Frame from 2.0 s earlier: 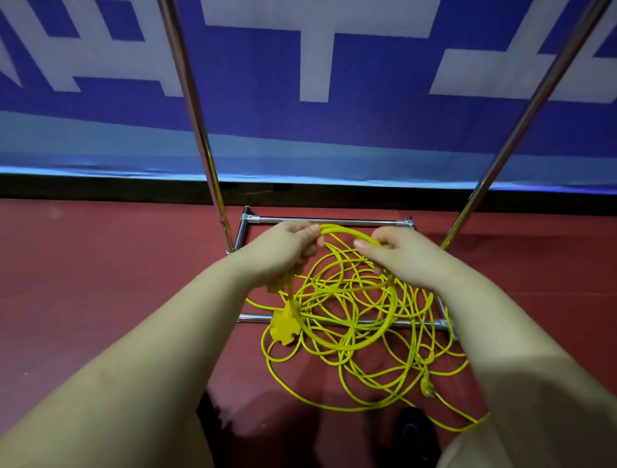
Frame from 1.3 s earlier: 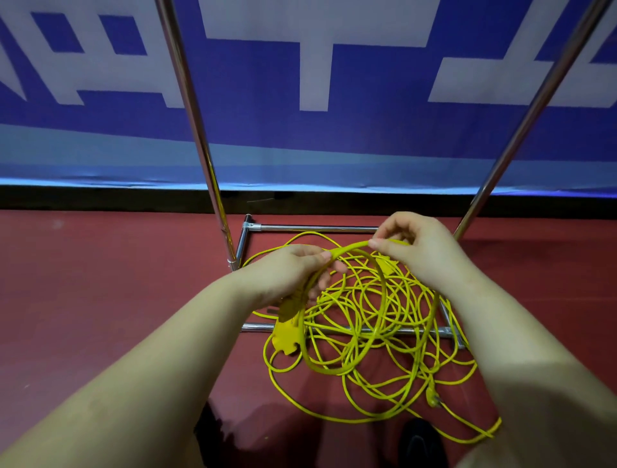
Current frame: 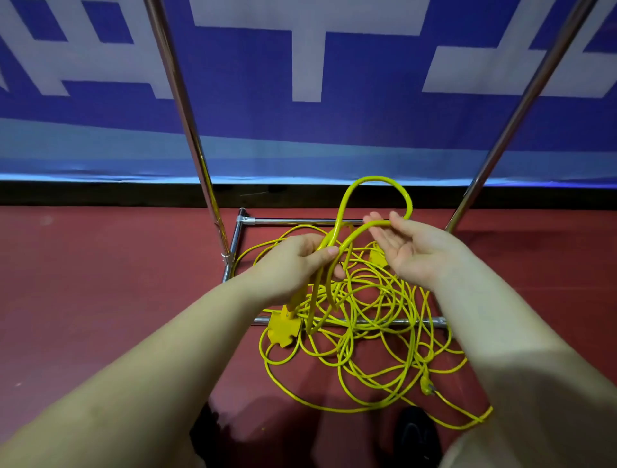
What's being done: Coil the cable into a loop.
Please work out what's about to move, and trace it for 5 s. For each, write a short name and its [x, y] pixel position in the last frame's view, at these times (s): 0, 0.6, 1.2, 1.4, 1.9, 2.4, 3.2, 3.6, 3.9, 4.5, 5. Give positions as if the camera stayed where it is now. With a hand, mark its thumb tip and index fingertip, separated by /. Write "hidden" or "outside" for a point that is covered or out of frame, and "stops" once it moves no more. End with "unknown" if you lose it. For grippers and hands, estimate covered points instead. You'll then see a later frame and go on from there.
yellow extension cable: [335, 262] [313, 261] [339, 271] [340, 278] [359, 266] [345, 266] [343, 286] [344, 287] [317, 276] [319, 277] [308, 276]
left hand: [336, 246]/[342, 258] [278, 203]/[292, 213] [333, 270]/[333, 289] [328, 264]/[323, 282] [335, 229]/[302, 234] [312, 224]/[327, 225] [323, 234]/[339, 247] [354, 264]/[367, 276] [307, 218]/[320, 226] [284, 218]/[303, 226] [296, 216]/[321, 222]
right hand: [382, 212]/[377, 212] [345, 236]/[351, 227] [336, 249]/[334, 249] [340, 264]/[338, 268] [351, 240]/[348, 241] [335, 241]/[328, 235] [373, 239]/[372, 240] [367, 225]/[368, 228] [321, 261]/[328, 277] [362, 226]/[356, 218] [325, 256]/[324, 250]

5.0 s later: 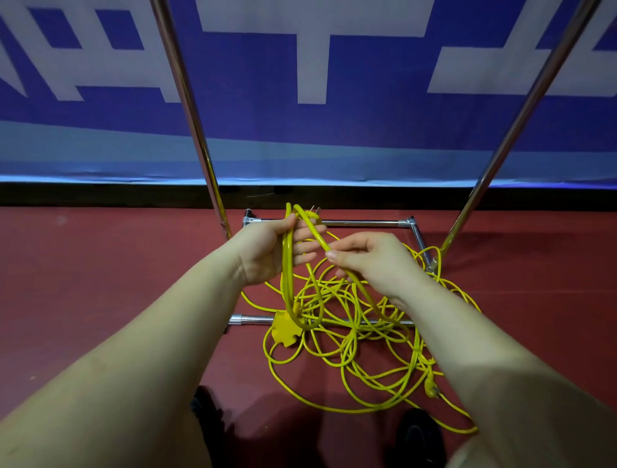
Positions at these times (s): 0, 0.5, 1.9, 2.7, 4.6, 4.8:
yellow extension cable: [308, 275] [291, 260] [293, 253] [293, 260] [275, 253] [271, 257]
left hand: [298, 216]/[321, 221] [235, 185]/[242, 192] [283, 198]/[297, 202] [280, 213]/[294, 222] [245, 192]/[258, 194] [245, 195]/[264, 198]
right hand: [325, 255]/[324, 249] [356, 316]/[366, 323] [306, 263]/[313, 254] [342, 229]/[340, 217] [321, 269]/[325, 266] [329, 261]/[334, 262]

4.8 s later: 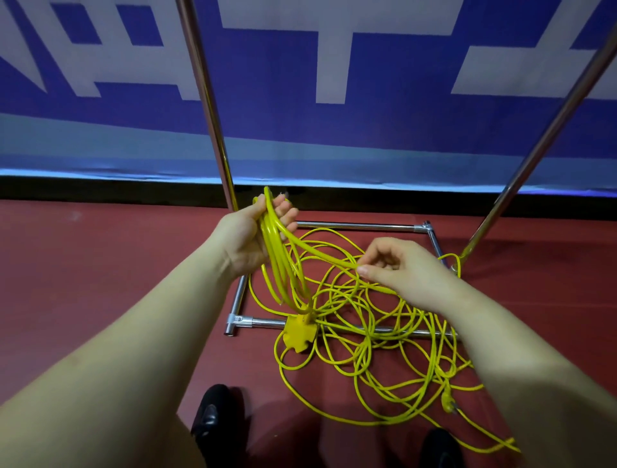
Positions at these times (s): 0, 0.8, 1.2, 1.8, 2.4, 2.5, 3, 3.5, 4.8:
yellow extension cable: [291, 262] [294, 261] [316, 261] [337, 271] [313, 266] [311, 267] [301, 272] [326, 283] [311, 264]
left hand: [265, 197]/[286, 200] [253, 182]/[257, 188] [314, 215]/[313, 228] [346, 236]/[356, 243] [301, 210]/[314, 212] [296, 207]/[309, 210] [283, 211]/[295, 221] [338, 229]/[345, 247] [289, 186]/[294, 198]
right hand: [353, 270]/[359, 271] [353, 314]/[368, 326] [389, 240]/[386, 244] [380, 223]/[380, 244] [330, 299]/[333, 290] [336, 313]/[342, 310] [368, 253]/[369, 258] [372, 246]/[366, 230] [370, 312]/[370, 309]

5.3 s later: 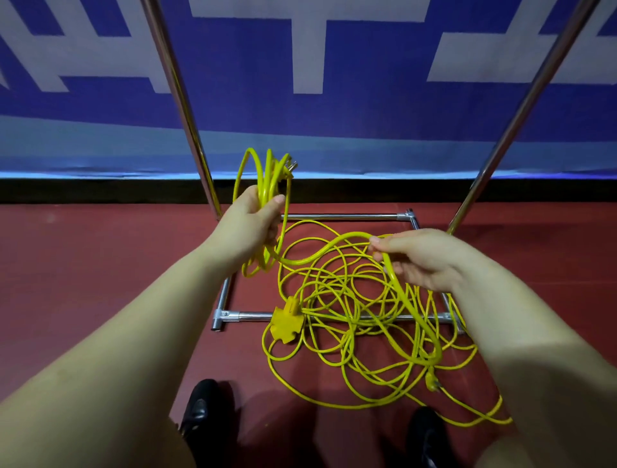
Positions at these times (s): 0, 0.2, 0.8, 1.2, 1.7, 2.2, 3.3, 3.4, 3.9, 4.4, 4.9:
yellow extension cable: [289, 256] [302, 260] [335, 282] [300, 264] [297, 262] [328, 278] [304, 268] [308, 267] [286, 253] [276, 236] [306, 250]
left hand: [281, 195]/[275, 206] [304, 215]/[303, 221] [353, 250]/[356, 259] [305, 212]/[316, 218] [276, 198]/[288, 209] [354, 238]/[349, 254] [298, 205]/[315, 212] [304, 206]/[320, 212] [248, 180]/[256, 188] [260, 173]/[261, 189] [313, 212]/[311, 219]
right hand: [366, 243]/[366, 250] [367, 230]/[368, 238] [363, 228]/[365, 231] [322, 238]/[320, 279] [369, 226]/[370, 216] [367, 222]/[367, 228] [337, 250]/[336, 249] [331, 252]/[331, 250] [350, 304]/[366, 308] [370, 251]/[371, 254] [386, 223]/[385, 226]

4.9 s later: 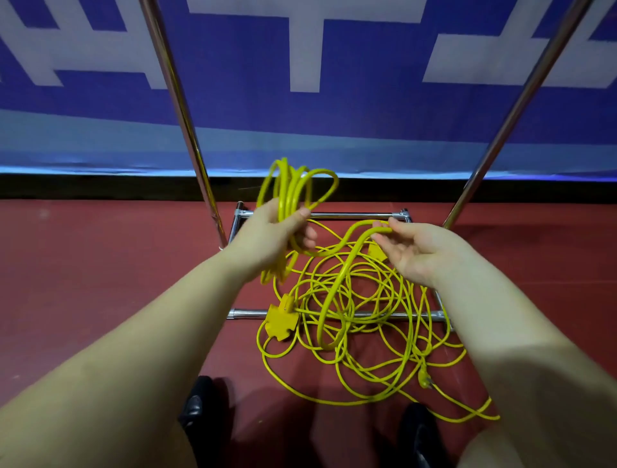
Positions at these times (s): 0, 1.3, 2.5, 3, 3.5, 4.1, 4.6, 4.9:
yellow extension cable: [301, 246] [291, 250] [319, 259] [297, 242] [269, 241] [272, 247] [335, 271] [354, 283]
left hand: [308, 209]/[306, 215] [262, 187]/[279, 197] [329, 216]/[339, 227] [289, 186]/[295, 201] [238, 171]/[250, 184] [270, 191]/[265, 206] [345, 243]/[343, 250] [377, 250]/[385, 261]
right hand: [380, 220]/[379, 223] [344, 240]/[347, 235] [341, 241]/[342, 246] [332, 234]/[329, 232] [361, 291]/[362, 290] [375, 242]/[377, 244] [384, 228]/[379, 221] [393, 220]/[392, 209]

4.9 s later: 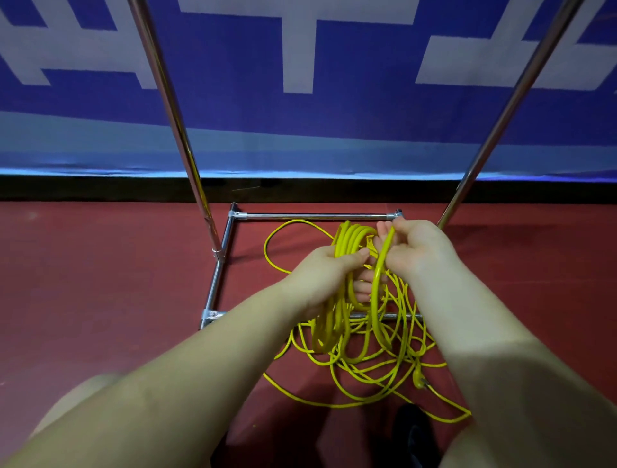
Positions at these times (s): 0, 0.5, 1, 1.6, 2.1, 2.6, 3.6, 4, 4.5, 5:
yellow extension cable: [347, 285] [332, 272] [302, 265] [297, 269] [318, 282] [310, 265] [235, 240] [233, 232] [336, 257] [337, 271]
left hand: [370, 251]/[378, 263] [336, 222]/[346, 234] [283, 200]/[296, 206] [302, 208]/[310, 220] [343, 232]/[350, 248] [314, 208]/[323, 222] [210, 171]/[212, 188] [227, 175]/[228, 197] [343, 241]/[341, 252] [349, 241]/[350, 249]
right hand: [386, 221]/[385, 210] [356, 221]/[353, 229] [322, 286]/[328, 275] [356, 223]/[352, 221] [348, 220]/[351, 226] [317, 270]/[326, 284] [383, 304]/[390, 311] [389, 256]/[385, 261] [395, 211]/[396, 218] [391, 207]/[381, 215]

